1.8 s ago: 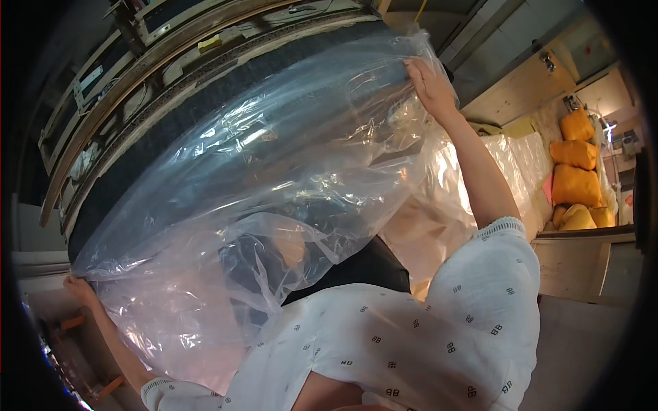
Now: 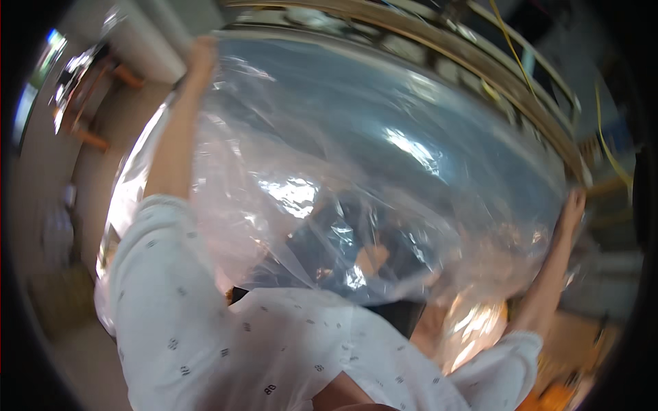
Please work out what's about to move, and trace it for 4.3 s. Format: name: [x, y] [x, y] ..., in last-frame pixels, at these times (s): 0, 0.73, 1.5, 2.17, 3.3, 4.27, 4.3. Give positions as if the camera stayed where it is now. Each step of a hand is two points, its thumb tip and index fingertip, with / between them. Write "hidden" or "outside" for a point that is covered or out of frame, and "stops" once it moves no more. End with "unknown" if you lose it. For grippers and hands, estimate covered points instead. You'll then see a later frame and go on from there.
large clear plastic sheet: [355, 185] [346, 160] [384, 167] [420, 206] [395, 231] [393, 179] [394, 178]
left hand: [226, 36]/[227, 38] [268, 27]/[265, 31] [241, 33]/[243, 36] [289, 55]/[291, 50] [216, 169]/[218, 164] [305, 31]/[299, 33] [305, 32]/[297, 34]
right hand: [576, 202]/[580, 200] [568, 193]/[568, 199] [568, 186]/[568, 184] [537, 245]/[550, 238] [525, 185]/[529, 184] [545, 169]/[548, 173] [545, 169]/[550, 175]

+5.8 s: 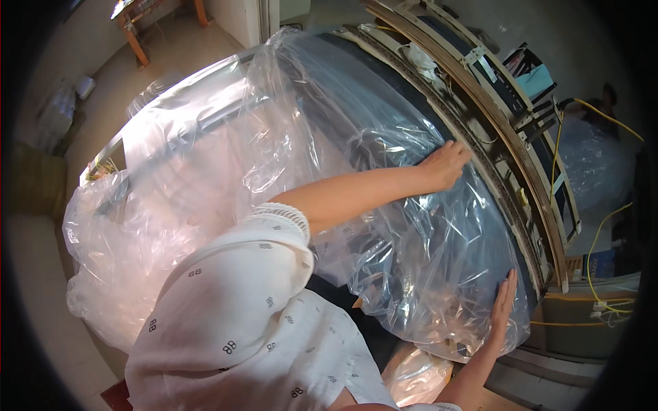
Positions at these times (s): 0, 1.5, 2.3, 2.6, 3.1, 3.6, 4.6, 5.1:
large clear plastic sheet: [355, 170] [345, 175] [351, 217] [347, 215] [354, 204] [391, 213] [434, 219] [434, 219]
large clear plastic sheet: [180, 128] [180, 128] [186, 130] [180, 136] [176, 153] [128, 197] [429, 379] outside
left hand: [459, 170]/[465, 158] [291, 18]/[293, 16] [248, 101]/[237, 103] [193, 132]/[189, 133] [119, 144]/[120, 144] [292, 219]/[294, 203] outside [468, 390]/[476, 388]
right hand: [510, 285]/[515, 276] [507, 218]/[517, 197] [468, 204]/[473, 183] [470, 204]/[475, 184] [471, 204]/[475, 184] [383, 139]/[368, 123] [461, 280]/[447, 255] outside

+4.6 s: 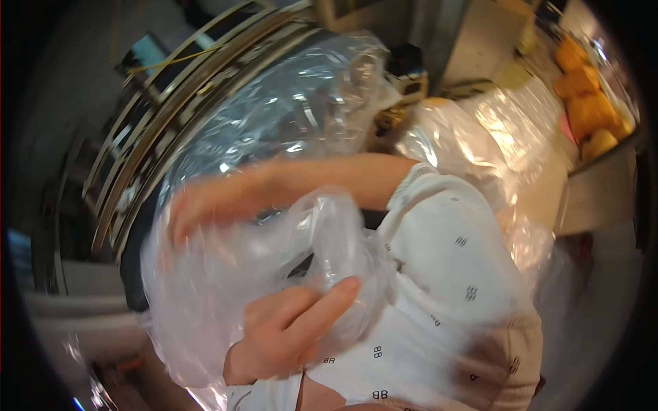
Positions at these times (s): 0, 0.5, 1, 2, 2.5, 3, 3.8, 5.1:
large clear plastic sheet: [278, 123] [278, 123] [278, 123] [278, 123] [278, 123] [278, 123] [278, 123] [260, 226]
large clear plastic sheet: [257, 262] [457, 181] [453, 167] [383, 118] [464, 111] [442, 148] [397, 170] [410, 170]
left hand: [316, 325]/[335, 296] [361, 128]/[362, 114] [365, 55]/[381, 46] [200, 67]/[214, 35] [343, 57]/[357, 100] [338, 80]/[351, 131] [332, 93]/[330, 87] [248, 118]/[244, 114]
right hand: [180, 243]/[178, 246] [607, 214]/[603, 204] [409, 80]/[410, 70] [546, 95]/[547, 95] unknown

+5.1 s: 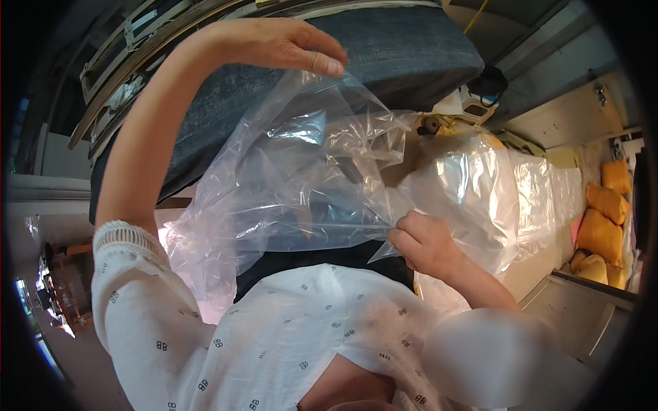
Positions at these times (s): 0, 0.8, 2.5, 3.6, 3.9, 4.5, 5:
large clear plastic sheet: [272, 180] [386, 141] [171, 240] [195, 262] [223, 240] [228, 221] [211, 216]
large clear plastic sheet: [447, 211] [467, 200] [404, 233] [367, 126] [301, 140] [344, 111] [342, 108]
left hand: [335, 73]/[328, 60] [411, 65]/[407, 60] [80, 126]/[81, 126] [92, 184]/[90, 187] [97, 169]/[99, 171] [99, 149]/[98, 154] [100, 150]/[99, 152]
right hand: [402, 243]/[401, 241] [488, 112]/[481, 119] [549, 286]/[549, 287] [456, 4]/[460, 9] [465, 28]/[466, 30] [255, 196]/[260, 167] [252, 172]/[253, 158]

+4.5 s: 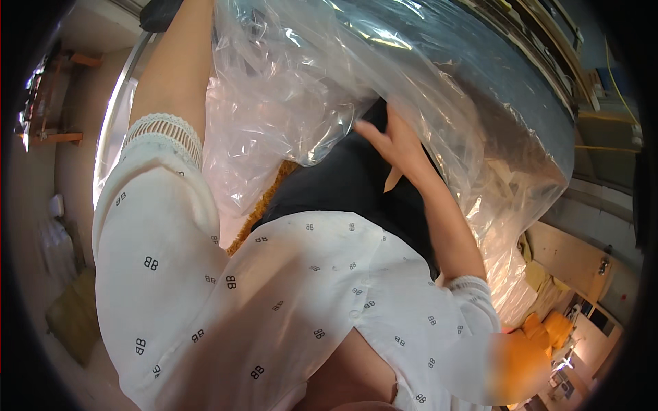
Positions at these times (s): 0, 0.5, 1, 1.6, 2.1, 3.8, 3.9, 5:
large clear plastic sheet: [272, 118] [282, 103] [336, 122] [395, 84] [455, 101] [391, 109] [402, 105] [367, 89]
large clear plastic sheet: [452, 113] [461, 113] [498, 120] [488, 136] [473, 178] [471, 143] [482, 137] [418, 83]
left hand: outside outside outside outside outside [96, 40]/[101, 33] [86, 37]/[91, 31] outside
right hand: [365, 123]/[383, 102] [368, 98]/[377, 87] [541, 113]/[528, 83] unknown

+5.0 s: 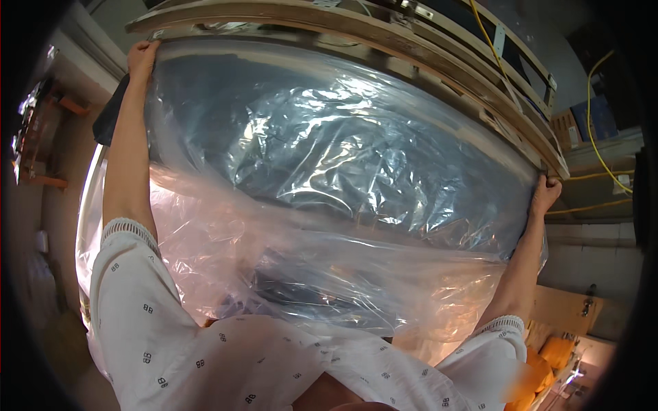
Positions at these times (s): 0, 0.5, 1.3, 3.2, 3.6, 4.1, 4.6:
large clear plastic sheet: [308, 206] [331, 208] [346, 232] [190, 166] [169, 199] [211, 199] [245, 199]
large clear plastic sheet: [360, 195] [381, 208] [434, 263] [440, 318] [435, 257] [404, 229] [455, 247]
left hand: [159, 39]/[156, 44] [126, 51]/[128, 60] [359, 78]/[353, 52] [162, 53]/[157, 53] [107, 109]/[101, 113] [139, 68]/[134, 69] [142, 60]/[137, 65]
right hand: [544, 174]/[548, 183] [553, 175]/[547, 178] [534, 233]/[530, 232] [555, 347]/[556, 342] [523, 230]/[535, 216] [555, 184]/[561, 187] [376, 277]/[397, 259]

